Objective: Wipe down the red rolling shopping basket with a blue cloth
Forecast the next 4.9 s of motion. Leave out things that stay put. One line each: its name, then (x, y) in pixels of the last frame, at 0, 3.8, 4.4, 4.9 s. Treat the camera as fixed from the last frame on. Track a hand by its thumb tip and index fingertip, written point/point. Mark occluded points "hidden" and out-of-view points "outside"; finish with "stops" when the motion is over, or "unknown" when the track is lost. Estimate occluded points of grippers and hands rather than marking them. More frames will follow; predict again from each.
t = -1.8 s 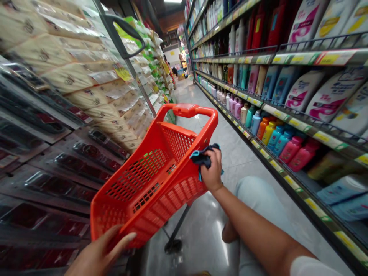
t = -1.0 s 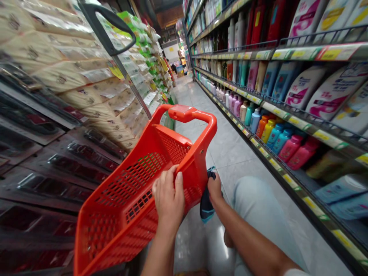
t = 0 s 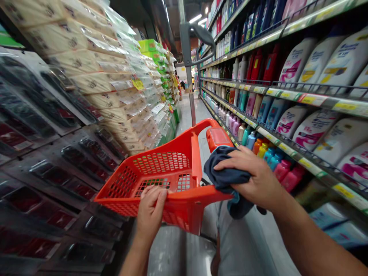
red rolling shopping basket: (167, 178) (147, 197) (148, 194) (154, 191)
dark blue cloth with turquoise edging: (229, 176) (207, 226) (191, 192) (199, 183)
right hand: (228, 167)/(217, 165) (205, 208)/(195, 203) (191, 194)/(185, 183) (191, 195)/(192, 180)

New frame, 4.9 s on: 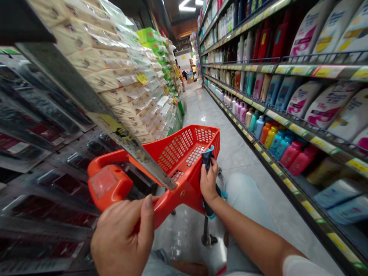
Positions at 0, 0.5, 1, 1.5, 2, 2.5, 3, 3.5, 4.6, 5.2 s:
red rolling shopping basket: (170, 169) (170, 164) (167, 161) (168, 161) (163, 160) (164, 158) (161, 175) (159, 173) (166, 174) (169, 179)
dark blue cloth with turquoise edging: (208, 165) (194, 183) (191, 192) (197, 187) (180, 152) (198, 169) (200, 158) (195, 164) (213, 187) (226, 180)
left hand: (150, 205)/(156, 207) (137, 196)/(147, 196) (134, 185)/(142, 188) (132, 192)/(136, 197) (187, 167)/(187, 160) (183, 166)/(184, 149) (176, 174)/(177, 176) (179, 171)/(180, 175) (188, 175)/(185, 181) (189, 182)/(191, 184)
right hand: (201, 175)/(202, 162) (190, 187)/(187, 175) (191, 188)/(188, 182) (198, 173)/(197, 171) (182, 155)/(177, 155) (176, 157)/(176, 161) (194, 154)/(189, 157) (194, 160)/(187, 160) (219, 167)/(220, 163) (228, 168)/(231, 163)

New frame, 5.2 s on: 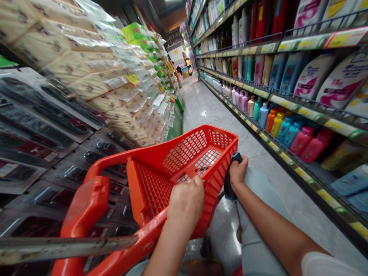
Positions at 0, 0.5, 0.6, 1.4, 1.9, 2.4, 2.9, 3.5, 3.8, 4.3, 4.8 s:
red rolling shopping basket: (170, 184) (173, 187) (174, 187) (175, 192) (171, 170) (169, 165) (167, 164) (166, 164) (167, 165) (165, 162) (161, 167)
dark blue cloth with turquoise edging: (232, 176) (235, 176) (239, 178) (245, 194) (221, 180) (226, 160) (220, 163) (219, 173) (219, 167) (220, 182) (234, 171)
left hand: (191, 186)/(195, 187) (191, 196)/(193, 198) (192, 201)/(194, 202) (192, 215)/(196, 215) (182, 176)/(175, 183) (178, 168)/(175, 171) (181, 168)/(181, 165) (185, 164)/(182, 167) (187, 162)/(182, 169) (188, 162)/(182, 168) (197, 151)/(192, 162)
right hand: (233, 163)/(236, 158) (243, 156)/(246, 152) (246, 159)/(250, 155) (244, 177)/(250, 175) (219, 174)/(223, 168) (223, 163)/(225, 157) (217, 162)/(217, 156) (210, 169)/(204, 165) (218, 169)/(216, 162) (222, 168)/(221, 166) (223, 162)/(222, 156)

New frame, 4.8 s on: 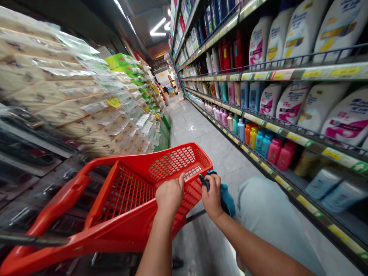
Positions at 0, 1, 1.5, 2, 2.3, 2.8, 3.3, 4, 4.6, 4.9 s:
red rolling shopping basket: (141, 198) (137, 206) (140, 211) (138, 212) (138, 208) (140, 206) (133, 202) (148, 185) (149, 176) (149, 178)
dark blue cloth with turquoise edging: (220, 192) (216, 195) (216, 190) (216, 185) (215, 182) (211, 185) (196, 188) (194, 174) (187, 171) (188, 169)
left hand: (180, 175)/(176, 187) (177, 193)/(173, 206) (175, 212)/(173, 224) (174, 206)/(170, 220) (179, 192)/(176, 203) (148, 211)/(145, 217) (137, 214)/(131, 222) (137, 208)/(141, 203) (142, 199)/(145, 201) (139, 205)/(144, 205)
right hand: (208, 183)/(207, 177) (215, 175)/(211, 173) unknown

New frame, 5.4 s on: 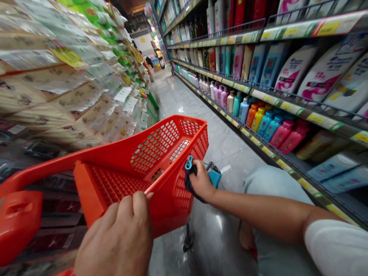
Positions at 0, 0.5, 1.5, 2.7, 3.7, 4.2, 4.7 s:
red rolling shopping basket: (138, 175) (134, 180) (132, 181) (130, 185) (132, 183) (131, 184) (130, 187)
dark blue cloth with turquoise edging: (198, 178) (200, 181) (188, 179) (180, 213) (193, 220) (195, 202) (197, 186)
left hand: (131, 219)/(140, 215) (136, 209)/(142, 214) (140, 205)/(147, 211) (143, 205)/(145, 213) (136, 211)/(145, 216) stops
right hand: (194, 166)/(193, 161) (194, 164)/(189, 161) (192, 176)/(187, 172) (183, 211)/(172, 213) (188, 196)/(186, 189) unknown

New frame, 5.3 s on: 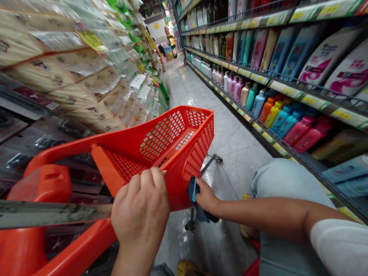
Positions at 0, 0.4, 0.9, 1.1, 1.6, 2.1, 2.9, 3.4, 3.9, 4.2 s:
red rolling shopping basket: (148, 158) (148, 169) (149, 176) (149, 176) (153, 181) (151, 182) (147, 175) (125, 188) (88, 222) (67, 240)
dark blue cloth with turquoise edging: (198, 199) (190, 216) (188, 228) (167, 216) (164, 233) (178, 251) (173, 235) (172, 211) outside (136, 227)
left hand: (153, 180)/(159, 187) (157, 208)/(165, 185) outside/(71, 254) outside/(72, 256) outside/(75, 259) outside/(75, 255) outside/(82, 257) outside/(105, 260) outside outside/(52, 264)
right hand: (193, 191)/(191, 186) (184, 204)/(174, 198) (177, 203)/(169, 199) (167, 206)/(157, 200) (144, 249)/(119, 247) (172, 223)/(162, 217) (161, 196)/(136, 186) (170, 200)/(146, 191) (171, 241)/(124, 254) (158, 247)/(134, 251)

